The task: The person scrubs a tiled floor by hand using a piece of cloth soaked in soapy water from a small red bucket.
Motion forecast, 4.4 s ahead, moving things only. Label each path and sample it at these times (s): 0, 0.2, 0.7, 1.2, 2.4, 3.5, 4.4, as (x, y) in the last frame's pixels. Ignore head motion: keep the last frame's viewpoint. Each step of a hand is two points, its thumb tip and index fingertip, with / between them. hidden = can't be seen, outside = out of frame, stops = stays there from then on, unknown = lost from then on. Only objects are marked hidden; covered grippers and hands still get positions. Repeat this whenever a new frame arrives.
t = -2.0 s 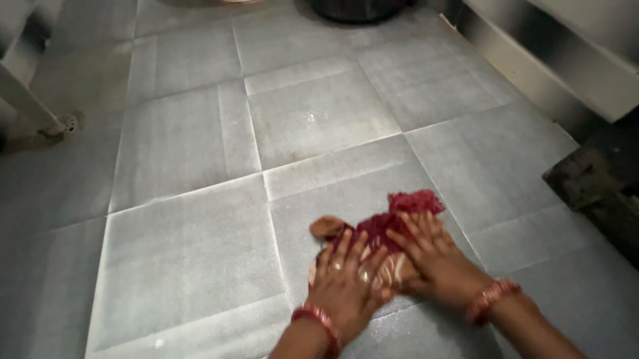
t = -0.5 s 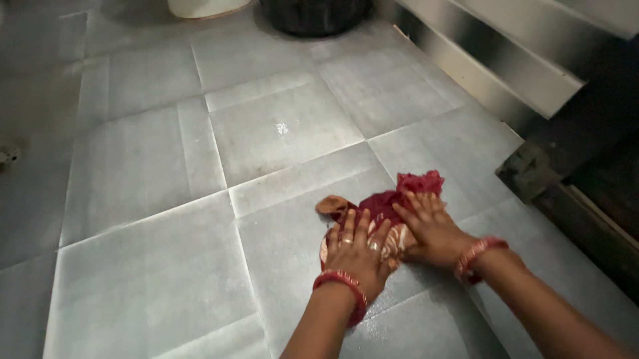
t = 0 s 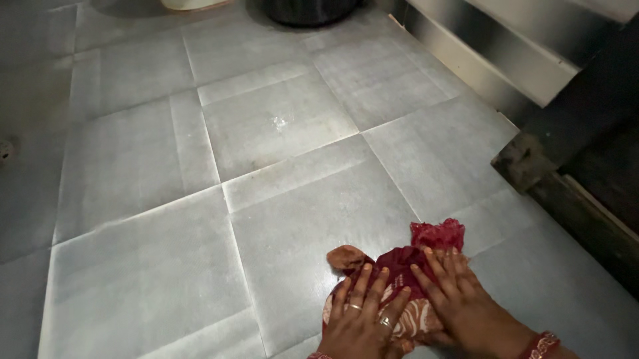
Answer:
maroon and orange patterned cloth: (397, 279) (401, 260) (387, 218) (357, 250) (289, 253) (291, 256) (251, 237)
left hand: (414, 346)/(405, 290) (411, 321)/(406, 266) (394, 264)/(385, 221) (363, 306)/(354, 260) (298, 301)/(286, 255) (302, 305)/(287, 263) (262, 275)/(248, 235)
right hand: (415, 332)/(410, 260) (422, 311)/(417, 243) (397, 255)/(397, 204) (372, 292)/(370, 237) (303, 279)/(296, 232) (310, 295)/(290, 243) (270, 267)/(255, 220)

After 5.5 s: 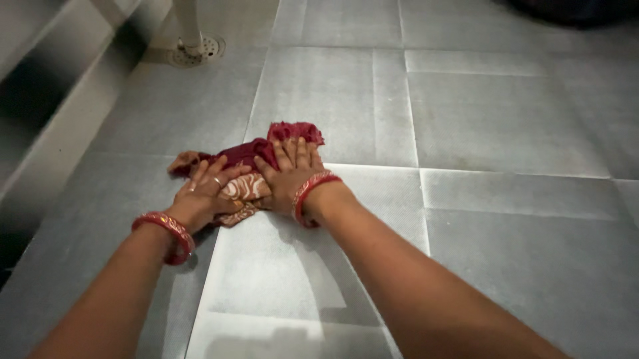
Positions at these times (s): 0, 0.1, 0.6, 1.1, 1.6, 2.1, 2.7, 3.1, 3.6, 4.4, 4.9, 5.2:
maroon and orange patterned cloth: (247, 171) (245, 178) (252, 240) (252, 207) (377, 190) (395, 264) (358, 232) (463, 310) (525, 274) outside (623, 321) (580, 345)
left hand: (245, 212)/(247, 171) (246, 221)/(246, 179) (247, 289)/(253, 241) (255, 248)/(255, 205) (385, 236)/(380, 187) (406, 317)/(398, 264) (365, 283)/(360, 233) outside/(471, 319) (526, 335)/(538, 276) outside outside outside/(589, 350)
right hand: (253, 202)/(258, 157) (253, 206)/(259, 161) (260, 275)/(263, 226) (267, 241)/(268, 194) (387, 227)/(391, 178) (408, 317)/(405, 252) (370, 272)/(373, 219) outside/(485, 299) (533, 321)/(548, 260) outside outside outside/(610, 339)

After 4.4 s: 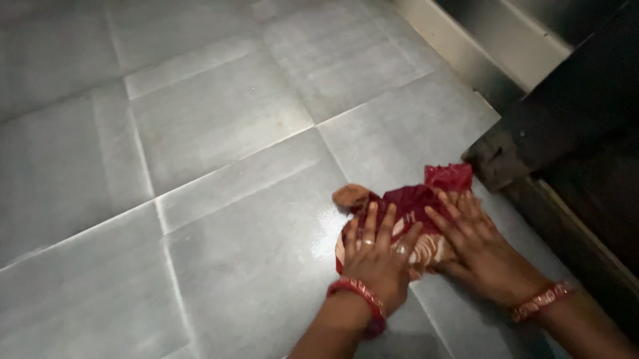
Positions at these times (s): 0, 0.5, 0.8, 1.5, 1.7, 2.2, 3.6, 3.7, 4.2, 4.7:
maroon and orange patterned cloth: (409, 221) (410, 177) (394, 208) (369, 155) (369, 146) (341, 220) (303, 228) (304, 222) (286, 164) (274, 236)
left hand: (411, 269)/(418, 221) (419, 221)/(416, 176) (393, 249)/(397, 206) (377, 200)/(370, 158) (376, 188)/(370, 146) (344, 274)/(343, 221) (304, 248)/(303, 226) (303, 238)/(304, 224) (302, 205)/(289, 165) (272, 257)/(274, 241)
right hand: (429, 264)/(425, 202) (428, 213)/(427, 163) (408, 244)/(412, 194) (379, 190)/(383, 138) (379, 179)/(382, 131) (359, 262)/(353, 202) (319, 230)/(308, 205) (320, 226)/(309, 205) (303, 205)/(288, 147) (283, 249)/(273, 224)

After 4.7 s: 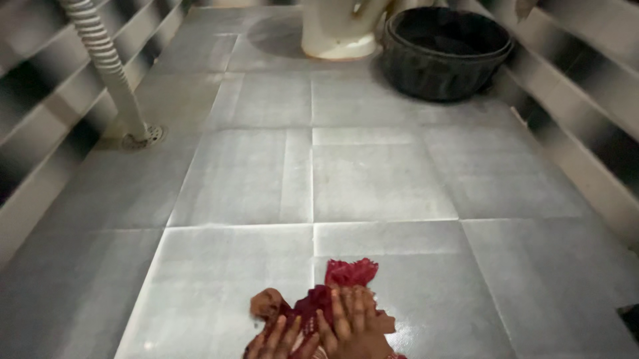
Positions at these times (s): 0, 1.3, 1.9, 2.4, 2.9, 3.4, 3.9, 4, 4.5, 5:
maroon and orange patterned cloth: (316, 317) outside (196, 328) outside outside outside outside outside (105, 352) outside
left hand: (308, 337)/(314, 322) outside outside/(199, 325) outside outside outside outside outside outside/(86, 353) outside
right hand: (320, 333)/(319, 305) outside/(219, 348) outside/(207, 304) outside outside outside outside outside outside/(130, 320) outside

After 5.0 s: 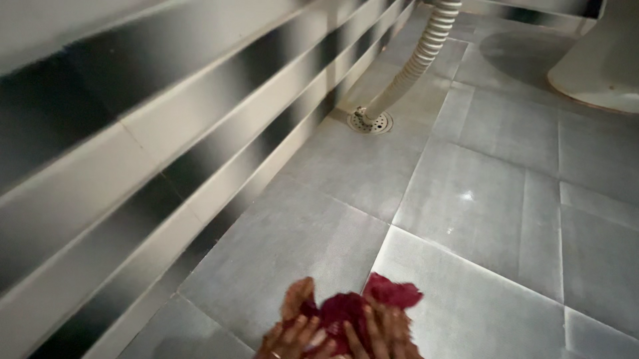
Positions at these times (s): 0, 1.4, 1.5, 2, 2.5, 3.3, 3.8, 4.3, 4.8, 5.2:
maroon and orange patterned cloth: (339, 321) (342, 288) (349, 259) (472, 313) (463, 310) (552, 325) (528, 293) (585, 335) (491, 259) (504, 238)
left hand: (326, 357)/(331, 331) (329, 323)/(334, 293) (332, 302)/(343, 261) outside/(469, 323) outside/(462, 322) outside/(553, 330) (504, 333)/(529, 294) outside/(581, 335) (472, 298)/(482, 259) (493, 276)/(508, 240)
right hand: (356, 339)/(351, 317) (358, 329)/(352, 278) (361, 298)/(361, 250) outside/(492, 318) outside/(482, 305) outside/(567, 320) (524, 339)/(541, 286) outside/(613, 331) (477, 291)/(488, 244) (502, 269)/(517, 230)

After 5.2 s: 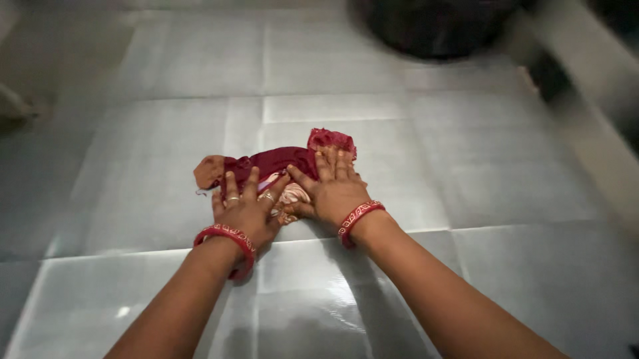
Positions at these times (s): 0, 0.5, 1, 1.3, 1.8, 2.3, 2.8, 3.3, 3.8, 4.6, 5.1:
maroon and orange patterned cloth: (282, 177) (304, 213) (313, 194) (388, 221) (451, 279) (464, 217) (419, 242) (392, 201) (405, 217) (221, 214) (225, 200)
left hand: (286, 219)/(287, 177) (297, 264)/(302, 223) (306, 234)/(318, 197) (380, 269)/(393, 236) (415, 314)/(453, 290) (449, 248)/(471, 219) (401, 277)/(411, 249) (368, 236)/(390, 205) (370, 252)/(404, 221) (221, 252)/(213, 226) (220, 243)/(226, 205)
right hand: (288, 209)/(291, 164) (304, 259)/(303, 207) (316, 232)/(319, 186) (393, 266)/(400, 213) (439, 328)/(466, 275) (464, 258)/(481, 209) (415, 290)/(432, 248) (391, 241)/(404, 195) (398, 257)/(419, 210) (224, 252)/(221, 206) (229, 239)/(228, 196)

